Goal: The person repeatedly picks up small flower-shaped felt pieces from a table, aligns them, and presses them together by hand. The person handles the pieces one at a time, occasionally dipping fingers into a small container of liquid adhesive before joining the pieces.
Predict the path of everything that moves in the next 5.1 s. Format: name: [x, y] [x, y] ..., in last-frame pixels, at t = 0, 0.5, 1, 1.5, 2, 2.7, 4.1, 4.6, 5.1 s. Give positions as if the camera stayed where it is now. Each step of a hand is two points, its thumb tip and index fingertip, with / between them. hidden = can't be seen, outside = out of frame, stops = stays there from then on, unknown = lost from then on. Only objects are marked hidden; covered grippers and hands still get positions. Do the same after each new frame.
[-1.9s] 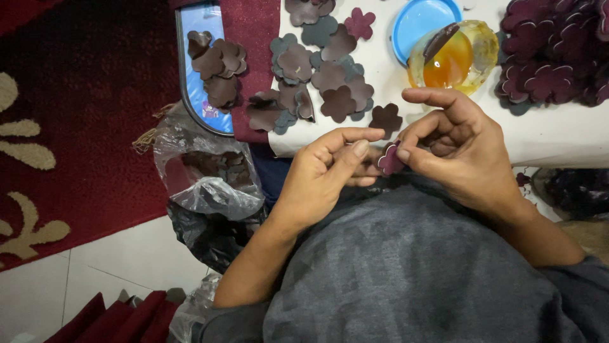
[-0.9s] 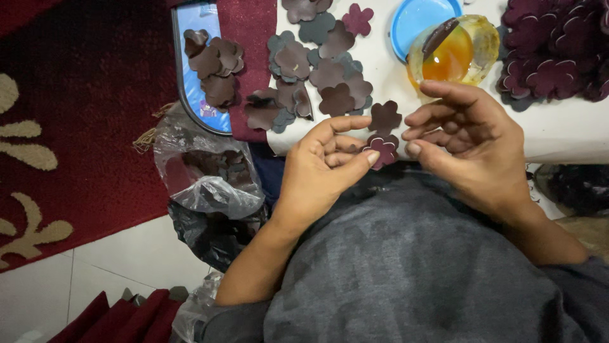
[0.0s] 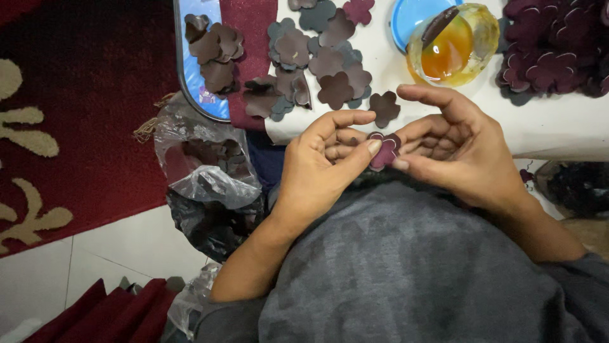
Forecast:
layered maroon and brown flower: [383, 151] [388, 146] [390, 146] [387, 142] [401, 145] [429, 139] [477, 135] [471, 136] [545, 77]
left hand: [374, 145]/[371, 114] [383, 149]/[377, 112] [386, 148]/[378, 108] [380, 142]/[374, 109] [392, 151]/[388, 107] [413, 154]/[404, 108] [470, 145]/[463, 93] [462, 138]/[451, 90] [425, 75]/[424, 31]
right hand: [401, 162]/[404, 91] [408, 157]/[412, 86] [410, 150]/[416, 86] [418, 144]/[422, 77] [418, 141]/[425, 83] [446, 136]/[461, 72] [491, 142]/[517, 65] [484, 140]/[507, 67] [548, 86]/outside

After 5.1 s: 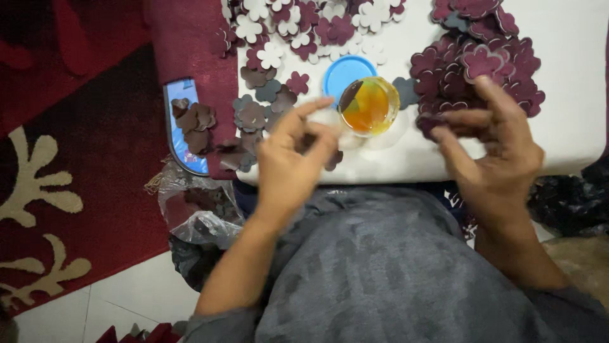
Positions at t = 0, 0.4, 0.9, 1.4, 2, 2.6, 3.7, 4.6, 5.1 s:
small maroon flower with white back: [298, 83] [300, 83] [302, 83] [306, 87] [345, 125] [343, 154] [346, 192] [347, 181] [340, 190]
dark brown flower piece: [289, 143] [289, 143] [289, 143] [289, 143] [289, 143] [289, 143] [289, 143] [307, 159] [334, 175]
left hand: [335, 132]/[330, 101] [303, 69]/[299, 54] [311, 94]/[297, 68] [310, 95]/[302, 81] [320, 127]/[320, 107] [323, 153]/[320, 126] [289, 168]/[283, 157] [289, 162]/[283, 164] [317, 174]/[312, 160]
right hand: [435, 131]/[480, 79] [429, 126]/[449, 99] [358, 143]/[371, 108] [364, 154]/[387, 128] [387, 159]/[368, 142] [368, 164]/[347, 156] [357, 194]/[355, 162] [356, 182]/[354, 147] [350, 191]/[347, 150]

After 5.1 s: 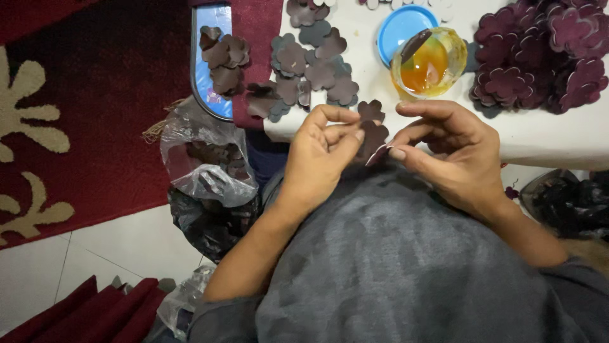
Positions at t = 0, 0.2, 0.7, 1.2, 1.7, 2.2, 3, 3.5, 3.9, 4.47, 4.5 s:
small maroon flower with white back: [379, 154] [377, 152] [378, 154] [379, 152] [373, 146] [370, 150] [368, 149] [372, 148] stops
left hand: [360, 132]/[355, 117] [362, 143]/[367, 114] [358, 145]/[366, 110] [365, 144]/[362, 107] [371, 152]/[359, 106] [365, 153]/[355, 110] [362, 149]/[348, 103] [363, 152]/[340, 99] [363, 150]/[339, 97] [366, 150]/[351, 101] [366, 150]/[352, 101]
right hand: [399, 153]/[404, 107] [396, 148]/[396, 102] [395, 148]/[392, 103] [391, 146]/[391, 99] [388, 146]/[390, 98] [382, 150]/[384, 104] [380, 149]/[382, 101] [388, 144]/[391, 94] [382, 152]/[383, 101] stops

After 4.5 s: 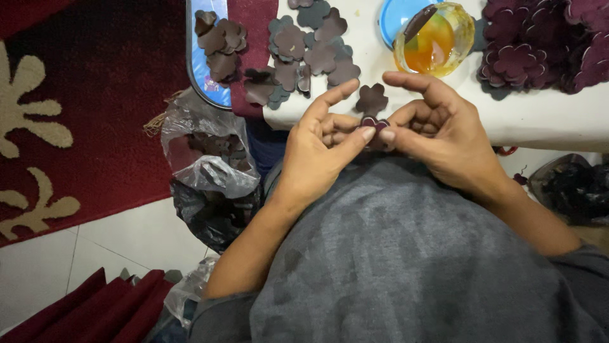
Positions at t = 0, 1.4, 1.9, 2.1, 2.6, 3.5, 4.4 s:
small maroon flower with white back: [375, 131] [388, 139] [416, 144] [538, 65] hidden hidden hidden
dark brown flower piece: [374, 126] [388, 137] [415, 142] [538, 64] hidden hidden hidden
small maroon flower with white back: hidden outside outside outside outside outside [374, 73]
left hand: [368, 133]/[353, 83] [380, 147]/[364, 88] [393, 150]/[388, 92] [355, 92]/[343, 43] outside outside [365, 72]/[361, 27]
right hand: [387, 135]/[388, 78] [399, 142]/[395, 84] [442, 131]/[448, 71] [554, 69]/outside [608, 53]/outside [417, 85]/[443, 41] [440, 116]/[452, 93]

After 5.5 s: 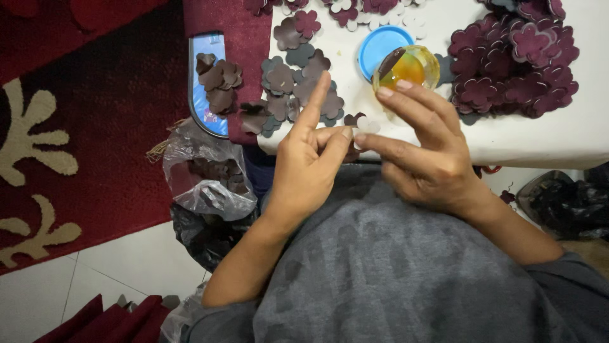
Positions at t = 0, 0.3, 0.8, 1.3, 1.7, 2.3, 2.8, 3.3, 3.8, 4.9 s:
small maroon flower with white back: [365, 131] [357, 139] [357, 167] [371, 153] [356, 157] [327, 142] [325, 144] [339, 153] [343, 150] [344, 145]
dark brown flower piece: [331, 105] [331, 105] [331, 105] [331, 105] [327, 101] [327, 108] [281, 112] [331, 126] [334, 131] [327, 122]
left hand: [347, 132]/[322, 76] [343, 136]/[324, 82] [347, 162]/[348, 136] [329, 125]/[321, 108] [330, 120]/[323, 110] [319, 110]/[315, 103] [268, 91]/[276, 93] [325, 126]/[324, 114] [326, 135]/[313, 102] [312, 126]/[306, 97]
right hand: [391, 148]/[362, 140] [398, 138]/[402, 116] [375, 166]/[378, 140] [389, 155]/[392, 121] [370, 158]/[360, 116] [340, 140]/[326, 90] [341, 144]/[339, 76] [356, 153]/[357, 85] [358, 149]/[356, 85] [360, 144]/[364, 72]

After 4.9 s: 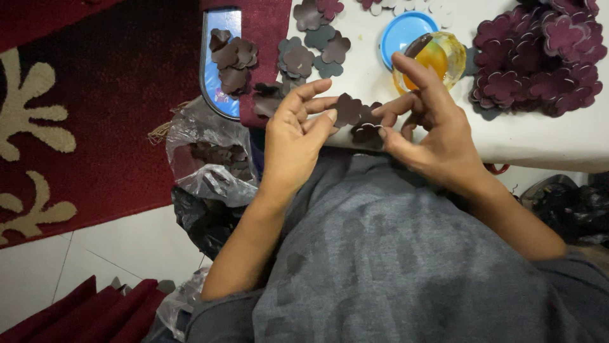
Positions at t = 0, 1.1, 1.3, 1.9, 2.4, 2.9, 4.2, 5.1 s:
small maroon flower with white back: [367, 133] [375, 140] [378, 136] [374, 130] [374, 131] [374, 129] [366, 129] [355, 126]
dark brown flower piece: [346, 110] [372, 136] [375, 133] [372, 127] [372, 128] [373, 126] [365, 126] [354, 124]
left hand: [331, 113]/[327, 82] [352, 132]/[356, 104] [353, 128]/[355, 102] [352, 125]/[355, 99] [352, 125]/[353, 98] [365, 136]/[350, 95] [358, 134]/[344, 96] [351, 122]/[338, 94]
right hand: [382, 134]/[396, 56] [394, 131]/[406, 58] [399, 127]/[417, 58] [394, 123]/[415, 58] [394, 124]/[415, 56] [394, 123]/[415, 54] [383, 125]/[396, 67] [374, 143]/[385, 71]

